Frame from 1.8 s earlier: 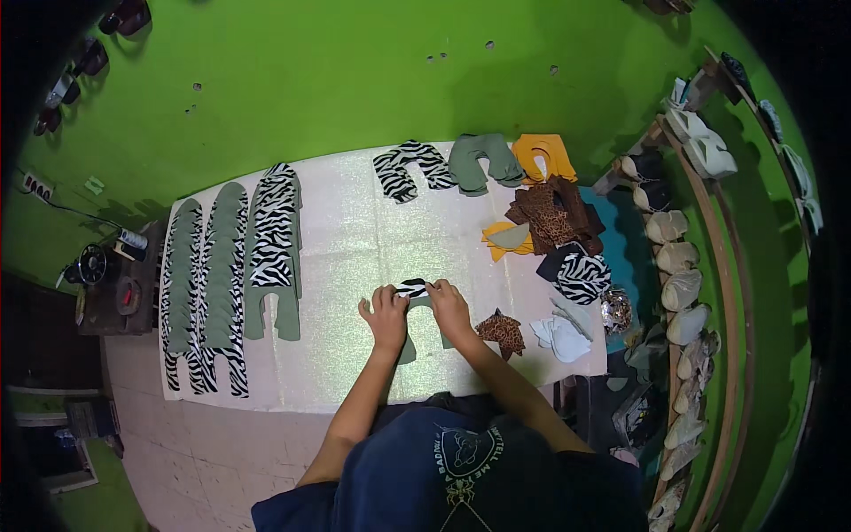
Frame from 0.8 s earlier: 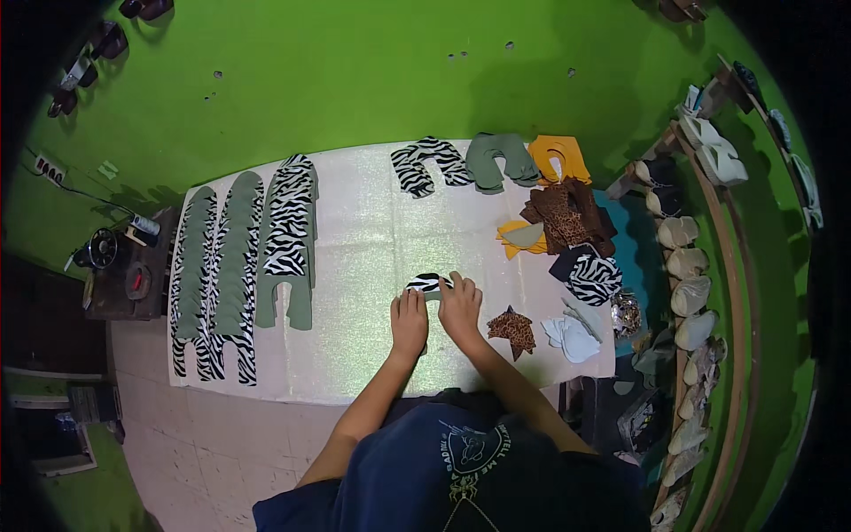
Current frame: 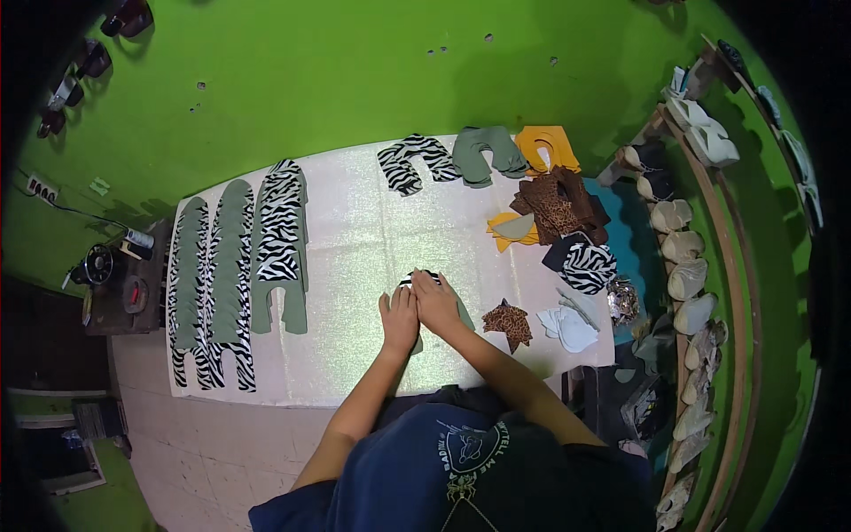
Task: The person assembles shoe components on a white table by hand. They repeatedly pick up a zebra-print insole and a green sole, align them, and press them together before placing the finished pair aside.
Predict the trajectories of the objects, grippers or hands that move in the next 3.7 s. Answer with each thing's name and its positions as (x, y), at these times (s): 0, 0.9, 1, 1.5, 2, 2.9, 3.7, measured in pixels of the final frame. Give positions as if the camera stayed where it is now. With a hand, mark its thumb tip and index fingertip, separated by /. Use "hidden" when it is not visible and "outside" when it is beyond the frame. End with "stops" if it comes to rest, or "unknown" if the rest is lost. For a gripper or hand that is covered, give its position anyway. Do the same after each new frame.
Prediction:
right hand: (416, 295)/(414, 276) (433, 307)/(433, 279) (421, 310)/(423, 281) (437, 306)/(430, 281) (423, 313)/(419, 287) unknown

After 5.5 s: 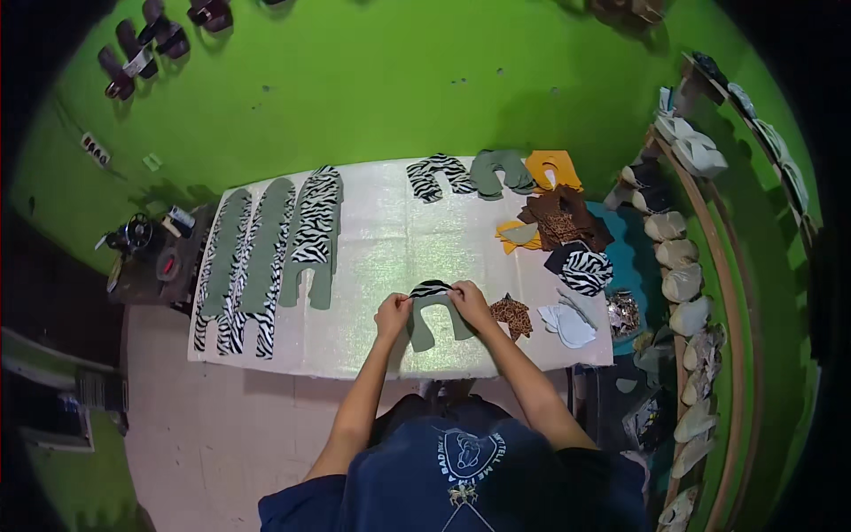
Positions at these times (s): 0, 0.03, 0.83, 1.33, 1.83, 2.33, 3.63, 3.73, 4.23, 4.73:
green U-shaped shoe piece: (432, 302) (431, 304) (334, 321) (299, 301) (310, 284) (313, 274) stops
zebra-print toe piece: (431, 289) (429, 291) (333, 311) (304, 290) (315, 272) (318, 264) stops
left hand: (409, 300)/(403, 298) (407, 302)/(403, 300) (318, 323)/(317, 321) (294, 300)/(294, 300) (306, 281)/(305, 279) (311, 271)/(309, 270) (310, 274)/(310, 267) (310, 275)/(311, 268) (370, 275)/(370, 270) (461, 238)/(461, 234)
right hand: (447, 292)/(450, 289) (446, 294)/(450, 291) (358, 312)/(359, 307) (327, 297)/(330, 295) (339, 279)/(343, 277) (344, 270)/(346, 266) (346, 269)/(349, 265) (345, 271)/(349, 269) (382, 283)/(384, 280) (480, 252)/(482, 250)

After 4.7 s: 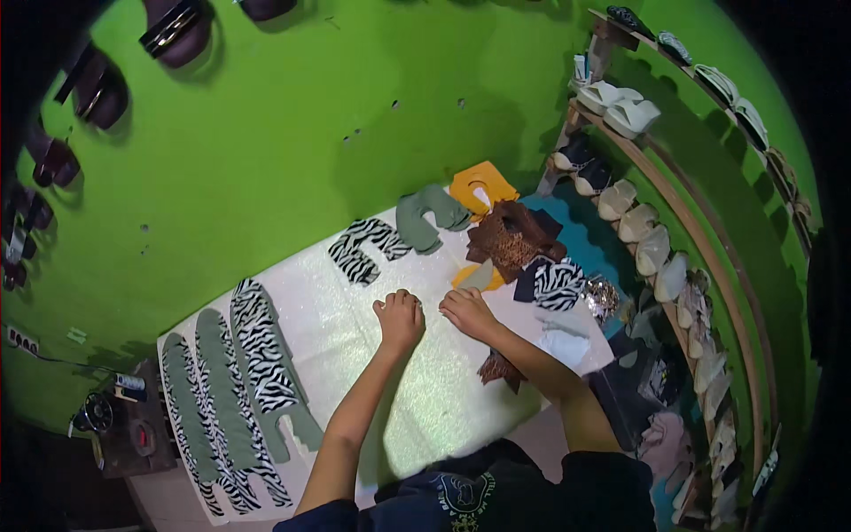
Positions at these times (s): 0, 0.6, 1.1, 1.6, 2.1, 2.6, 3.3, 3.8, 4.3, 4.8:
green U-shaped shoe piece: (428, 201) (428, 201) (426, 202) (427, 228) (439, 341) (430, 349) (424, 346) stops
left hand: (416, 306)/(414, 301) (400, 238)/(391, 215) (411, 225)/(409, 219) (407, 230)/(405, 227) (402, 338)/(398, 336) (417, 379)/(396, 360) (439, 397)/(426, 368) (432, 391)/(420, 362) (428, 370)/(418, 344) (431, 372)/(420, 347)
right hand: (443, 313)/(443, 309) (455, 244)/(452, 242) (451, 225)/(442, 215) (455, 221)/(450, 213) (457, 327)/(452, 310) (461, 368)/(459, 338) (457, 391)/(446, 380) (457, 379)/(447, 370) (447, 358)/(430, 339) (452, 364)/(436, 345)

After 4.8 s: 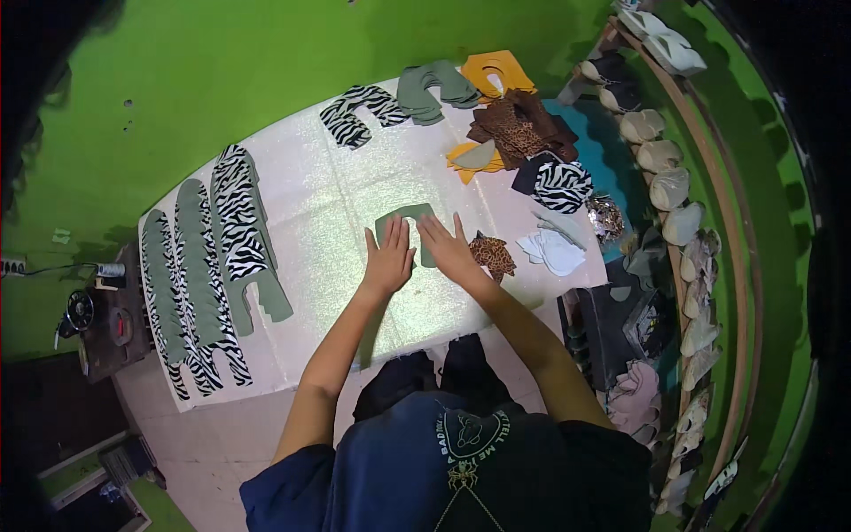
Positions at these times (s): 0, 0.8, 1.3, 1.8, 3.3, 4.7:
zebra-print toe piece: hidden hidden hidden (545, 192) (464, 224) (408, 197)
left hand: (411, 250)/(404, 221) (498, 236)/(502, 217) (522, 210)/(526, 194) (528, 207)/(522, 192) (445, 223)/(444, 208) (384, 229)/(376, 231)
right hand: (435, 245)/(421, 223) (509, 246)/(508, 229) (550, 232)/(552, 220) (535, 213)/(541, 200) (492, 241)/(473, 232) (426, 199)/(419, 189)

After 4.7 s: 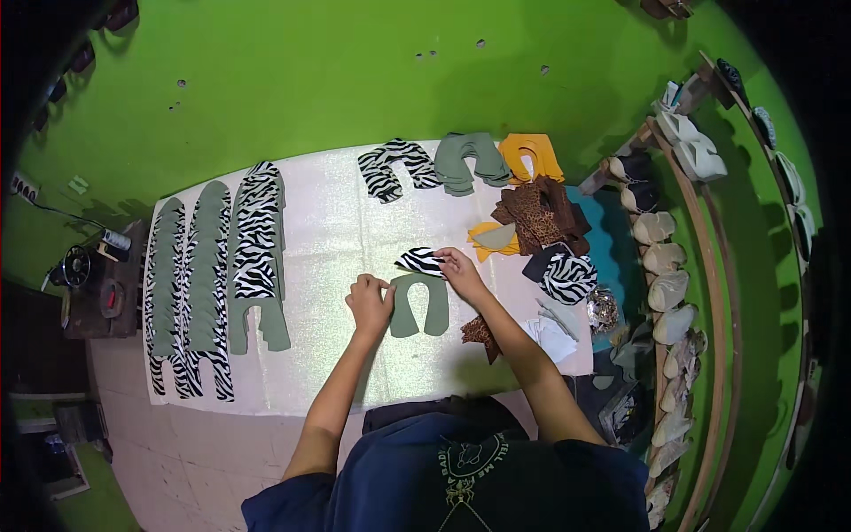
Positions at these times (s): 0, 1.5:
left hand: (393, 287)/(385, 287) (401, 303)/(399, 289)

